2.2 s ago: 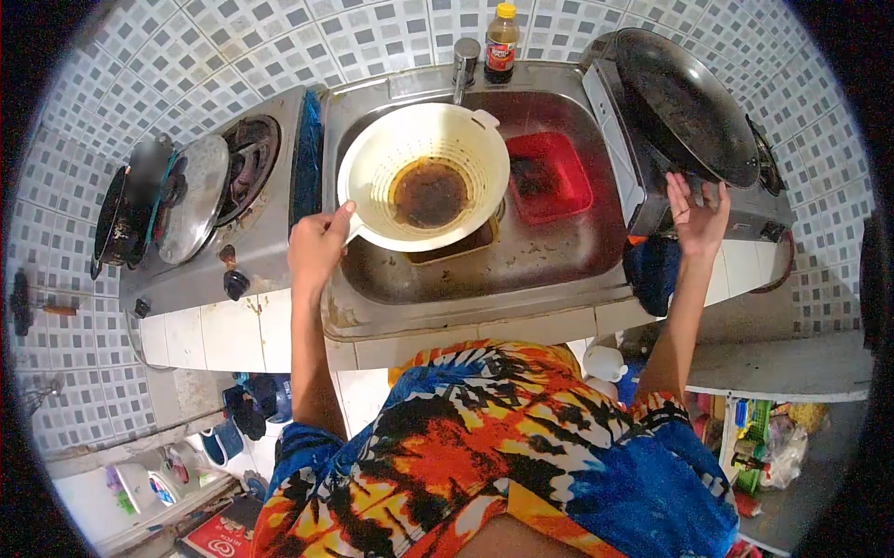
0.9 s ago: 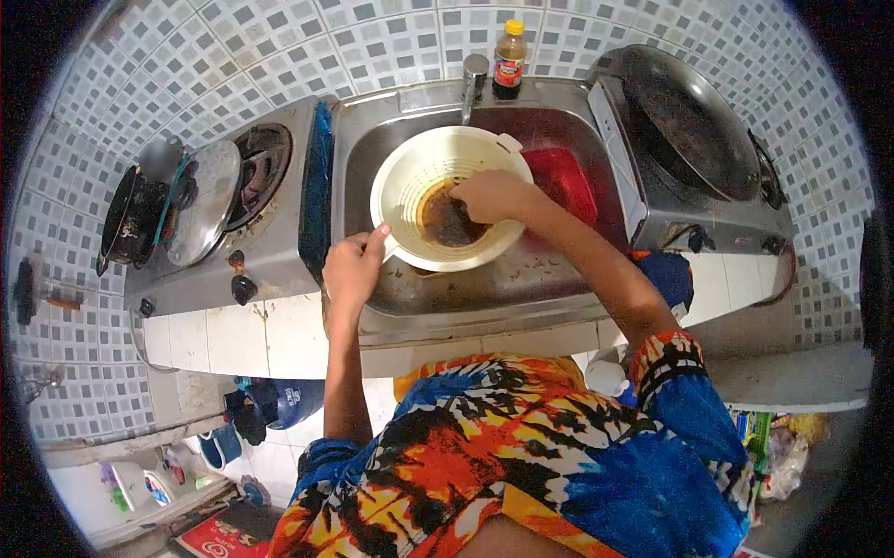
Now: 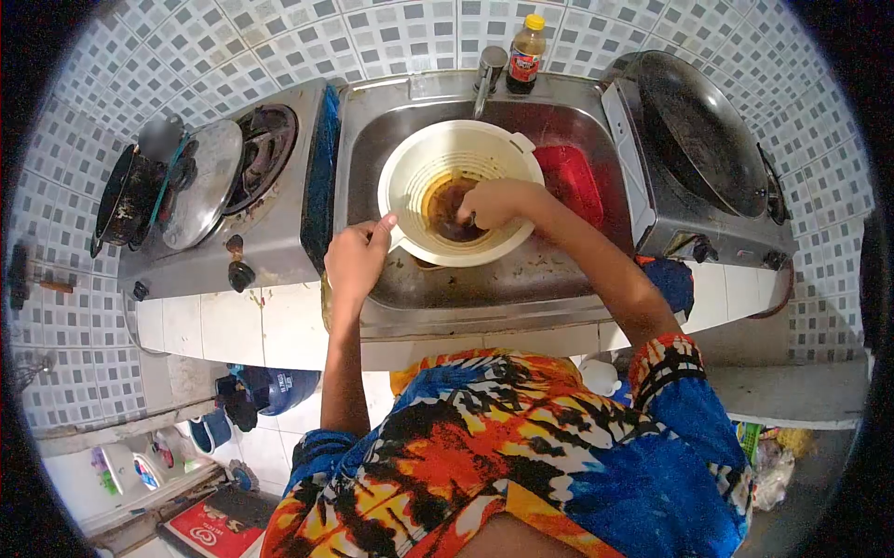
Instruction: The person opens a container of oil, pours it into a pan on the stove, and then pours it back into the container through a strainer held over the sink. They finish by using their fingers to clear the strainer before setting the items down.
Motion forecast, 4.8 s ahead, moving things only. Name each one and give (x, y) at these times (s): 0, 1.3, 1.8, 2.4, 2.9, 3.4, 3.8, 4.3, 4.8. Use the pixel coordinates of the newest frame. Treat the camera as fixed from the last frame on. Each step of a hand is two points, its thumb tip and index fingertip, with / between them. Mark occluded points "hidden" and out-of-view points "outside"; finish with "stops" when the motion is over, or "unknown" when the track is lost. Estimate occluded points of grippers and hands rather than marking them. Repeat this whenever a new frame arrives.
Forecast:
right hand: (486, 218)/(455, 217) (487, 211)/(465, 207) (487, 205)/(478, 202) (476, 215)/(469, 209) (482, 215)/(476, 207) (475, 217)/(450, 209) (476, 215)/(459, 210) (483, 206)/(469, 202) (481, 217)/(466, 215)

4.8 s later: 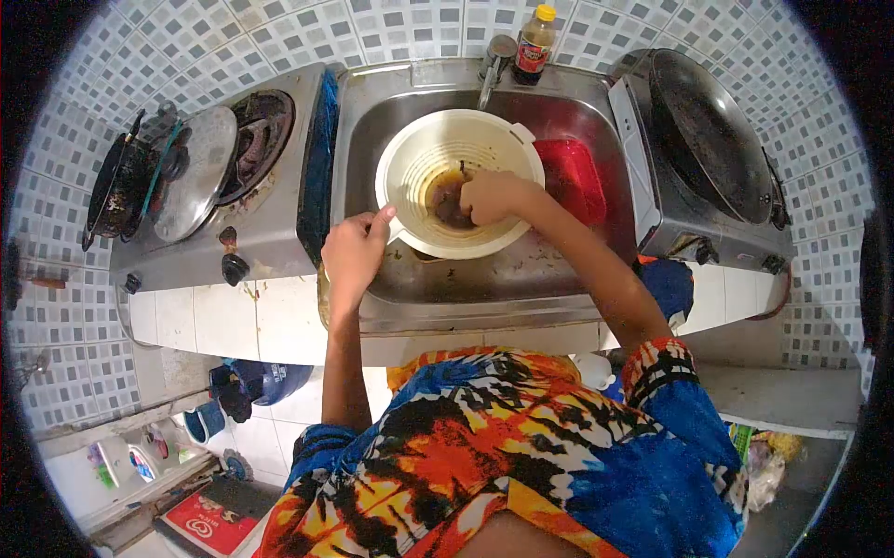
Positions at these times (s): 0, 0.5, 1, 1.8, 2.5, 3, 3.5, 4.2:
right hand: (484, 211)/(469, 208) (477, 213)/(458, 208) (472, 207)/(451, 197) (463, 210)/(432, 197) (475, 208)/(459, 198) (478, 215)/(468, 211) (480, 210)/(472, 201) (477, 212)/(465, 203)

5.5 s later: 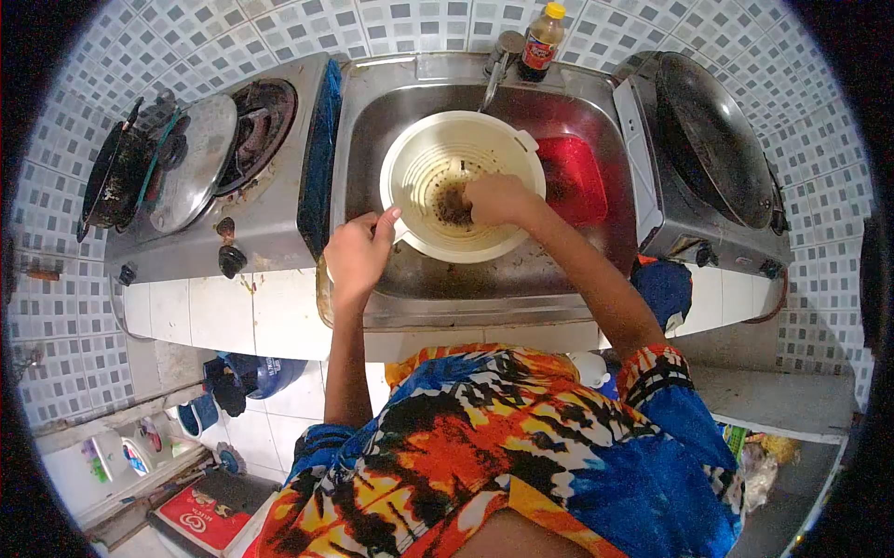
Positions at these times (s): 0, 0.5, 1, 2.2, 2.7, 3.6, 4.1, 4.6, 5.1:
right hand: (480, 210)/(472, 203) (482, 204)/(478, 200) (477, 214)/(454, 200) (481, 219)/(474, 210) (482, 210)/(463, 191) (481, 199)/(472, 184) (498, 177)/(481, 169) (593, 171)/(576, 159) (607, 200)/(592, 189)

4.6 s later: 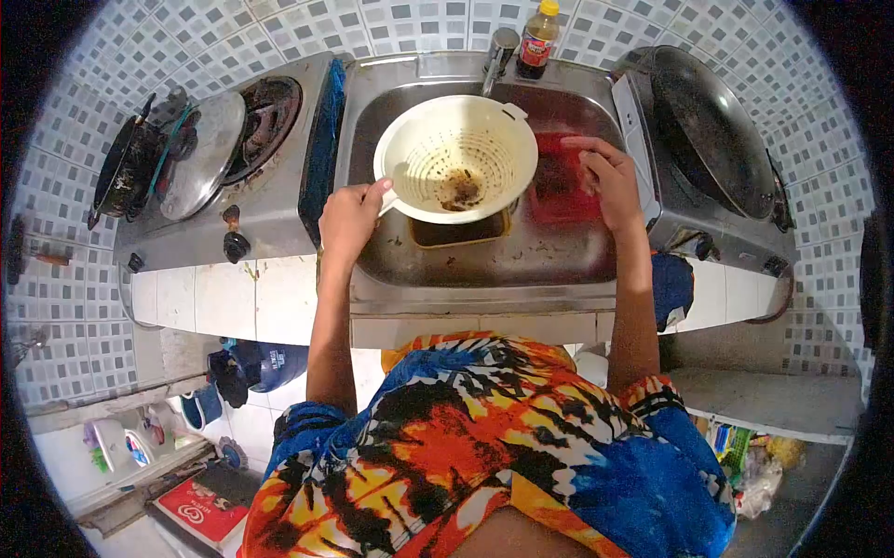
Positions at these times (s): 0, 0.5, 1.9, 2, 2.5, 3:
cream plastic strainer: (455, 159) (460, 163) (564, 165) stops
left hand: (390, 180)/(377, 202) (393, 185)/(382, 207) (452, 226)/(460, 218) (397, 240)/(408, 231) (280, 301)/(283, 287) (243, 318)/(243, 308)
right hand: (582, 156)/(566, 145) (600, 187)/(585, 176) (509, 225)/(491, 212) (502, 229)/(469, 212) (372, 256)/(331, 263) (331, 337)/(306, 320)

